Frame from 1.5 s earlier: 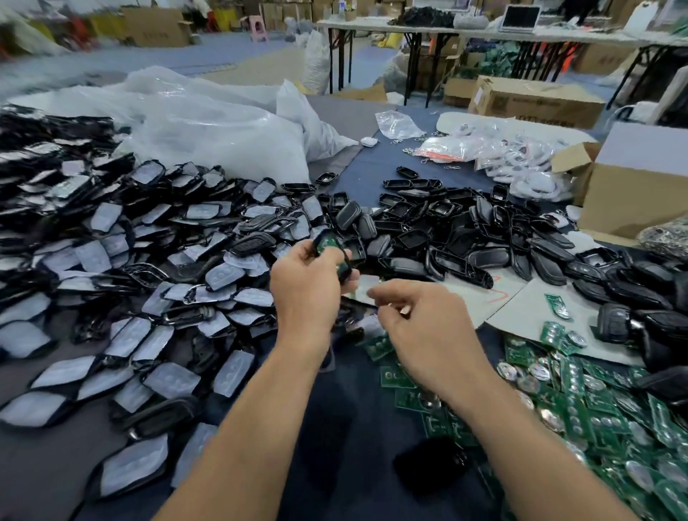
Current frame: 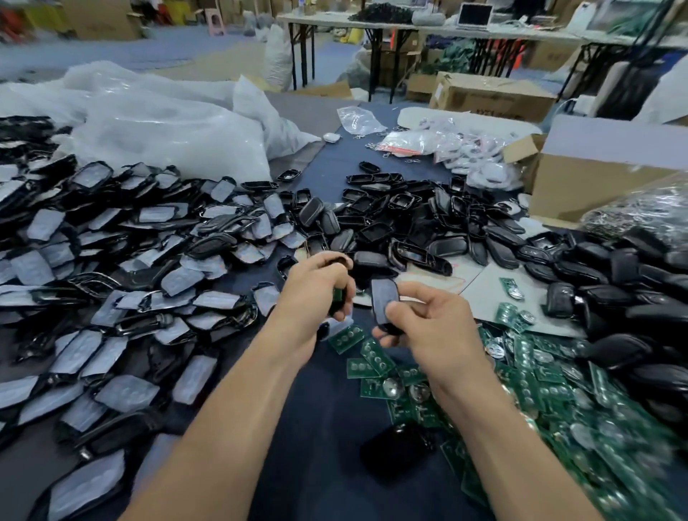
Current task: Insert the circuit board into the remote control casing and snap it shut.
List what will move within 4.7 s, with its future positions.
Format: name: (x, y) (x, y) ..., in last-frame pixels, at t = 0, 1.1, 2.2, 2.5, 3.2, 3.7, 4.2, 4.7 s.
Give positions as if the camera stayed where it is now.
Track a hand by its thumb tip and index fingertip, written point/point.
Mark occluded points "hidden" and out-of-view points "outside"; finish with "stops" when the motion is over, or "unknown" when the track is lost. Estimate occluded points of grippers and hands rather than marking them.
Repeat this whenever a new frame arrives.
black remote casing with circuit board fitted: (338, 288) (355, 279) (364, 287) (359, 283) (355, 303) (375, 290) (392, 291) (396, 293)
black remote cover with grey button pad: (385, 304) (403, 291) (424, 283) (413, 283) (410, 295) (403, 290) stops
left hand: (344, 284)/(353, 274) (393, 280)/(389, 266) (399, 301)/(400, 293) (393, 292)/(388, 296) (377, 255)/(400, 279) (369, 276)/(392, 259) (386, 290)/(409, 271) (406, 302)/(410, 276)
right hand: (385, 307)/(372, 292) (412, 302)/(414, 285) (424, 291)/(434, 290) (422, 295)/(428, 278) (402, 312)/(396, 286) (390, 311)/(400, 282) (385, 314)/(401, 287) (380, 323)/(392, 288)

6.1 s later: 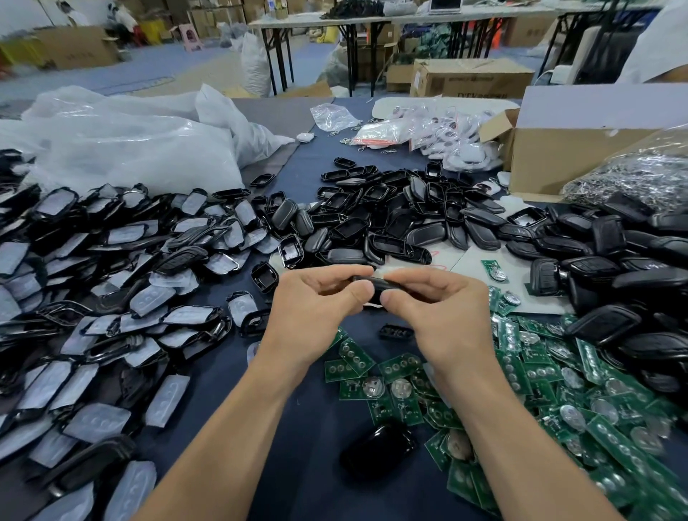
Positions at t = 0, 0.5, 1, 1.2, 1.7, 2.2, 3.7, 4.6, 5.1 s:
black remote casing shell: hidden hidden hidden hidden hidden hidden (379, 247) (325, 272) (351, 287)
green circuit board: (356, 356) (356, 356) (356, 356) (356, 356) (356, 356) (356, 356) (356, 356) (354, 353) (395, 285)
left hand: (372, 280)/(376, 263) (371, 282)/(381, 260) (376, 293)/(381, 262) (371, 296)/(373, 265) (372, 296)/(373, 266) (382, 271)/(385, 270) (312, 264)/(331, 258) (306, 254)/(328, 248) (337, 267)/(360, 260)
right hand: (381, 296)/(383, 271) (383, 298)/(378, 269) (383, 292)/(375, 270) (380, 296)/(380, 269) (378, 297)/(386, 276) (372, 291)/(374, 286) (395, 258)/(372, 235) (350, 354)/(346, 347) (402, 285)/(397, 268)

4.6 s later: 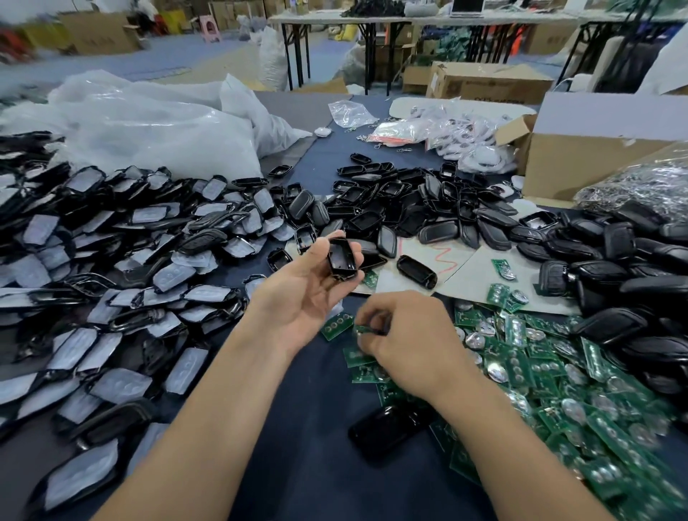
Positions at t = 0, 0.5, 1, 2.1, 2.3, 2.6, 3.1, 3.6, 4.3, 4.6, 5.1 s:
black remote casing shell: (342, 259) (366, 274) (369, 298) (395, 293) (395, 292) (395, 294) (398, 289) (300, 238) (184, 229) (216, 231) (363, 300)
green circuit board: (365, 336) (409, 274) (384, 290) (400, 295) (399, 294) (398, 297) (400, 289) (299, 234) (178, 221) (209, 223) (364, 300)
black remote cover with grey button pad: (255, 287) (255, 287) (255, 287) (255, 287) (255, 287) (255, 287) (255, 287) (262, 278) (275, 264) (281, 257) (394, 297)
left hand: (325, 240)/(345, 237) (354, 254)/(375, 249) (377, 264)/(393, 282) (390, 315)/(406, 279) (394, 310)/(409, 279) (392, 315)/(407, 284) (385, 303)/(397, 273) (306, 242)/(299, 225) (193, 234)/(173, 215) (223, 236)/(205, 213) (378, 284)/(394, 278)
right hand: (360, 338)/(358, 330) (415, 275)/(412, 257) (391, 289)/(392, 274) (402, 285)/(408, 288) (400, 287)/(401, 289) (400, 291)/(402, 289) (400, 284)/(398, 273) (362, 322)/(353, 316) (256, 289)/(262, 278) (275, 262)/(286, 259) (382, 298)/(382, 295)

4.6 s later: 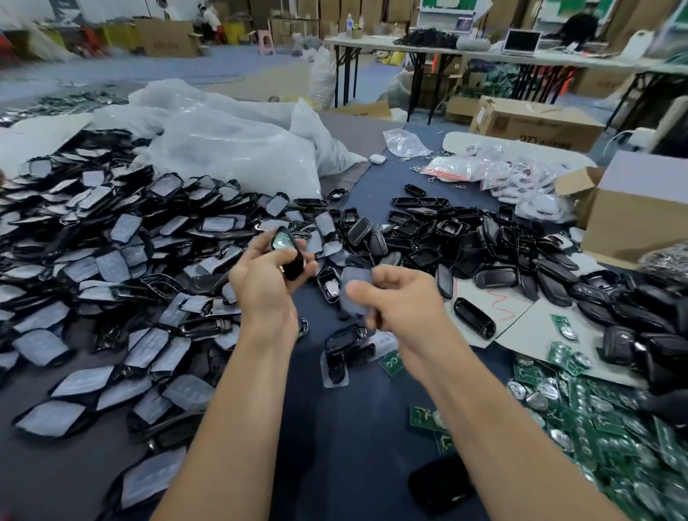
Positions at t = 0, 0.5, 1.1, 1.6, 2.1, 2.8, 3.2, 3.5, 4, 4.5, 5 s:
black remote casing shell: (287, 252) (428, 344) (427, 325) (436, 321) (442, 330) (410, 320) (437, 326) (441, 329) (461, 335) (474, 335) (460, 322)
green circuit board: (284, 245) (429, 344) (427, 330) hidden hidden (412, 324) (433, 333) hidden hidden hidden hidden
black remote cover with grey button pad: (356, 291) (462, 346) (452, 328) (459, 324) (467, 337) (469, 326) (451, 326) (448, 326) (465, 334) (475, 332) (466, 320)
left hand: (293, 258)/(280, 234) (446, 330)/(462, 325) (461, 311)/(466, 308) (467, 312)/(479, 309) (476, 320)/(490, 324) (413, 315)/(440, 300) (439, 330)/(468, 314) (437, 301)/(474, 318) (460, 307)/(483, 309) (454, 315)/(473, 311) (466, 331)/(468, 307)
right hand: (346, 293)/(361, 293) (448, 345)/(452, 344) (459, 349)/(442, 330) (460, 351)/(441, 327) (465, 357)/(444, 339) (452, 344)/(452, 328) (433, 354)/(437, 328) (428, 355)/(434, 332) (441, 353)/(460, 313) (469, 355)/(474, 310) (451, 351)/(460, 322)

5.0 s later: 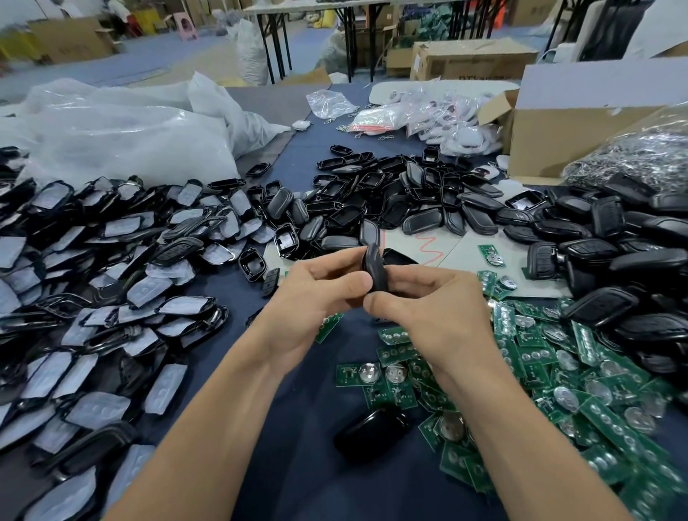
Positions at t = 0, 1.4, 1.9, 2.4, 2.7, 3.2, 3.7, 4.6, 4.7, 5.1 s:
black remote casing shell: (371, 272) (354, 290) (350, 301) (335, 295) (331, 285) (331, 286) (339, 279) stops
green circuit board: hidden (355, 286) (353, 291) (336, 293) (330, 277) (328, 291) (340, 277) (331, 274) (331, 273) (337, 276)
black remote cover with grey button pad: (376, 269) (422, 265) (414, 264) (366, 286) (369, 296) (379, 276) (382, 292) stops
left hand: (375, 279)/(381, 255) (358, 300)/(376, 265) (354, 316)/(383, 287) (352, 270)/(363, 266) (352, 283)/(354, 261) (359, 280)/(370, 261) (367, 291)/(377, 265) (366, 277)/(364, 281) (365, 277)/(363, 280) (367, 284)/(362, 281)
right hand: (363, 303)/(372, 272) (406, 288)/(413, 277) (423, 261)/(406, 270) (368, 290)/(349, 270) (353, 314)/(356, 280) (371, 300)/(371, 271) (372, 292)/(362, 284) (376, 297)/(375, 299) (377, 295)/(376, 299) (380, 289)/(372, 302)

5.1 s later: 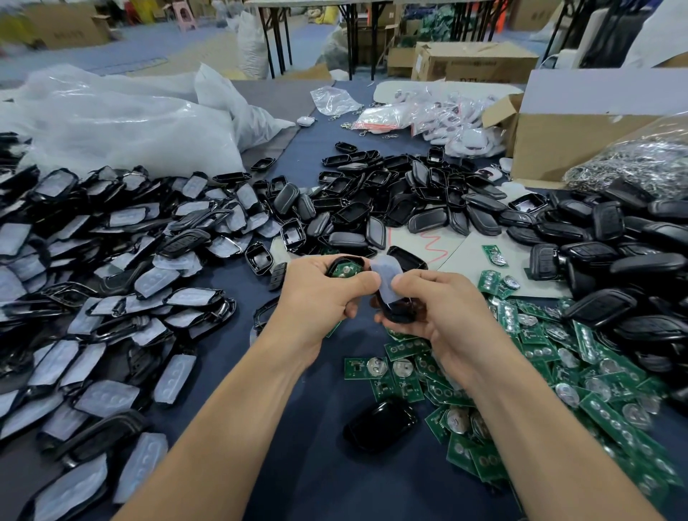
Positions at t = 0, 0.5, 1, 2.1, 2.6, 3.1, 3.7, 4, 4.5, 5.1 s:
black remote cover with grey button pad: (392, 288) (384, 289) (379, 299) (382, 282) (389, 283) (393, 274) (391, 285) (389, 285) (386, 285) (380, 292)
left hand: (375, 279)/(372, 276) (373, 273)/(368, 267) (375, 273)/(373, 256) (372, 268)/(367, 257) (376, 295)/(379, 281) (374, 277)/(376, 260) (383, 274)/(377, 253) (381, 275)/(377, 251) (374, 271)/(371, 246) (368, 285)/(369, 253)
right hand: (388, 285)/(381, 297) (382, 292)/(379, 299) (377, 289)/(377, 287) (383, 283)/(380, 277) (392, 278)/(390, 264) (393, 275)/(400, 259) stops

